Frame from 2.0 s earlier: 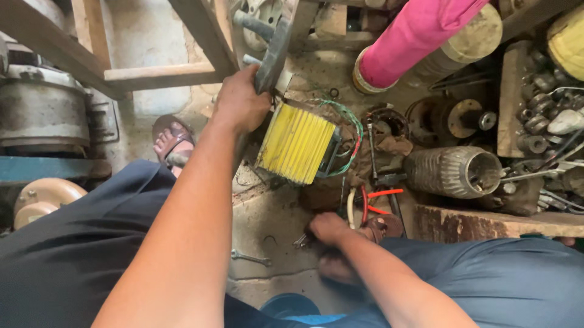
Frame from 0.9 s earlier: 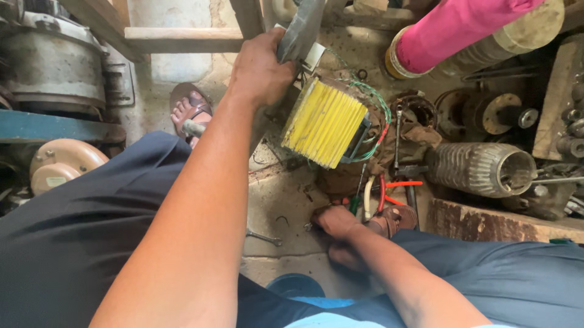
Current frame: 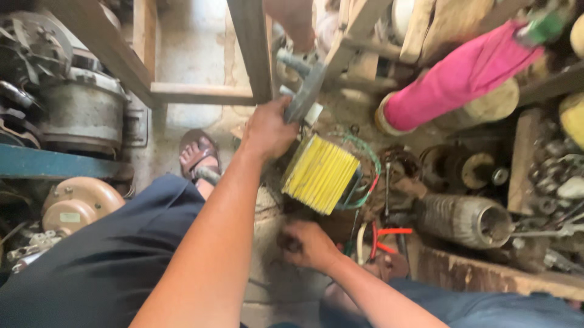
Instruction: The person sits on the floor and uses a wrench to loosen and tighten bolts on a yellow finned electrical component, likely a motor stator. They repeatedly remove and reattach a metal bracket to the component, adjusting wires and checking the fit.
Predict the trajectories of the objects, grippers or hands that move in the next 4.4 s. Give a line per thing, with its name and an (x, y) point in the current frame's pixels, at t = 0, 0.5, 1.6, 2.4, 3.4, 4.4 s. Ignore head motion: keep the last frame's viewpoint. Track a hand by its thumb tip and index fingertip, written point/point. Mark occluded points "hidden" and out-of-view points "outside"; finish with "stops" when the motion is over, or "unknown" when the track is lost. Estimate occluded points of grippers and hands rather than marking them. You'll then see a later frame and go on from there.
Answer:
right hand: (289, 255)/(287, 244) (313, 118)/(319, 116) (315, 128)/(318, 121) (319, 127)/(319, 121) (312, 126)/(317, 120) (306, 122)/(318, 123)

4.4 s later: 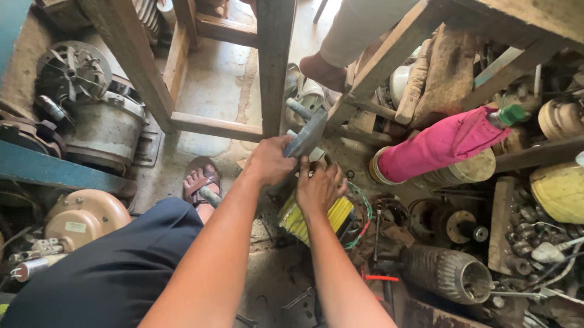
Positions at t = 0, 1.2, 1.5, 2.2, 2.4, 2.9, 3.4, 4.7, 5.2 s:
gray metal base plate with legs: (294, 155) (284, 161) (280, 164) (280, 162) (279, 163) (281, 164) (279, 164) stops
left hand: (294, 159)/(296, 141) (285, 163)/(288, 145) (283, 164)/(287, 144) (282, 164)/(284, 143) (282, 164)/(285, 144) (283, 163)/(286, 145) (284, 162)/(285, 143) (283, 162)/(286, 145) (280, 161)/(285, 147)
right hand: (306, 162)/(316, 164) (303, 162)/(305, 167) (302, 163)/(303, 170) (301, 161)/(303, 164) (300, 161)/(300, 168) (300, 162)/(303, 161) (296, 158)/(307, 161) (301, 160)/(301, 163) (287, 160)/(297, 163)

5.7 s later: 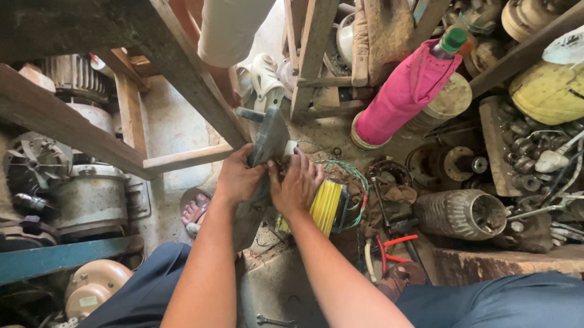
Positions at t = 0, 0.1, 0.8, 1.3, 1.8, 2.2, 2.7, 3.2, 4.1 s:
yellow finned motor stator: (314, 203) (313, 204) (309, 205) (311, 201) (312, 201) (334, 190) (357, 181) (358, 170) (372, 171)
gray metal base plate with legs: (261, 169) (260, 171) (268, 167) (271, 163) (265, 167) (248, 175) (247, 185) (244, 184) (249, 206)
left hand: (264, 164)/(263, 148) (263, 165)/(262, 149) (270, 163)/(262, 145) (278, 169)/(263, 149) (263, 182)/(250, 170) (248, 180)/(239, 181) (246, 192)/(244, 175) (240, 178)/(240, 179) (221, 200)/(243, 201)
right hand: (270, 161)/(289, 154) (270, 163)/(283, 156) (309, 183)/(325, 167) (296, 236)/(312, 195) (298, 224)/(288, 166) (369, 214)/(347, 172) (371, 210)/(370, 161) (353, 193)/(377, 152) (278, 185)/(285, 175)

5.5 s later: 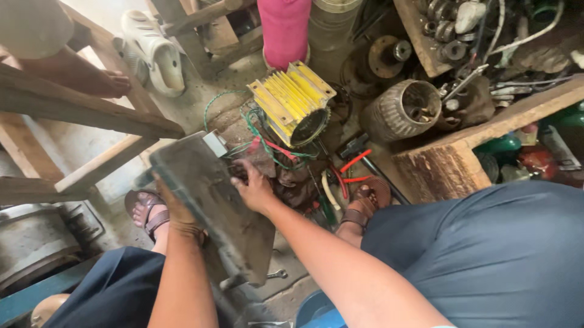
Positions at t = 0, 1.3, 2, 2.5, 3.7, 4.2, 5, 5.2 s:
gray metal base plate with legs: (219, 205) (221, 203) (227, 202) (230, 203) (231, 203) (231, 204) (228, 203) (226, 203)
left hand: (162, 167)/(183, 149) (185, 145)/(206, 133) (189, 150)/(213, 138) (193, 154)/(218, 142) (193, 154)/(224, 143) (192, 155)/(224, 144) (183, 154)/(221, 142) (184, 156)/(222, 145)
right hand: (226, 176)/(230, 156) (314, 241)/(321, 241) (262, 171)/(265, 166) (244, 162)/(244, 154) (256, 156)/(251, 148) (249, 163)/(245, 157) (242, 165)/(241, 158) (239, 161)/(242, 155)

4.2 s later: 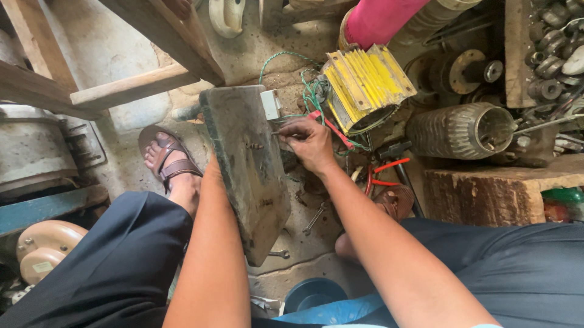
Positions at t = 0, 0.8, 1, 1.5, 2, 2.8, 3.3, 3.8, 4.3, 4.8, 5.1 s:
gray metal base plate with legs: (246, 171) (245, 170) (243, 169) (238, 168) (242, 168) (259, 162) (263, 152) (263, 152) (261, 156) (262, 162) (258, 171)
left hand: (220, 108)/(256, 107) (213, 104)/(254, 104) (213, 106)/(255, 107) (201, 98)/(246, 97) (204, 104)/(250, 105) (220, 106)/(270, 110) (219, 93)/(269, 82) (219, 97)/(272, 93) (217, 104)/(271, 102) (219, 105)/(268, 103) (216, 121)/(265, 113)
right hand: (281, 136)/(279, 128) (275, 135)/(276, 128) (273, 130)/(276, 125) (265, 118)/(278, 130) (271, 119)/(282, 130) (277, 117)/(292, 132) (290, 113)/(301, 124) (285, 118)/(300, 129) (280, 121)/(299, 134) (285, 124)/(298, 134) (281, 126)/(293, 135)

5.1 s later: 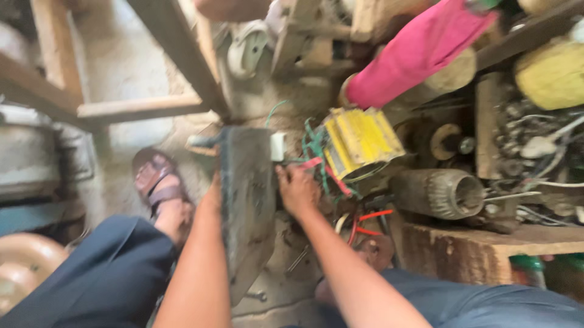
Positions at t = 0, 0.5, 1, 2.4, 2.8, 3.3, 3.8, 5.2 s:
gray metal base plate with legs: (247, 205) (243, 206) (237, 206) (274, 158) (290, 164) (290, 164) (281, 162) (258, 156)
left hand: (214, 151)/(261, 150) (212, 144)/(252, 150) (212, 159)/(214, 164) (290, 160)/(277, 132) (285, 162)/(278, 149) (250, 173)/(247, 167) (243, 177)/(237, 171) (236, 200)/(231, 167)
right hand: (275, 164)/(284, 173) (275, 181)/(286, 189) (291, 239)/(294, 230) (309, 170)/(314, 162) (311, 153)/(323, 142) (322, 166)/(334, 165) (302, 191)/(309, 188) (252, 81)/(260, 96)

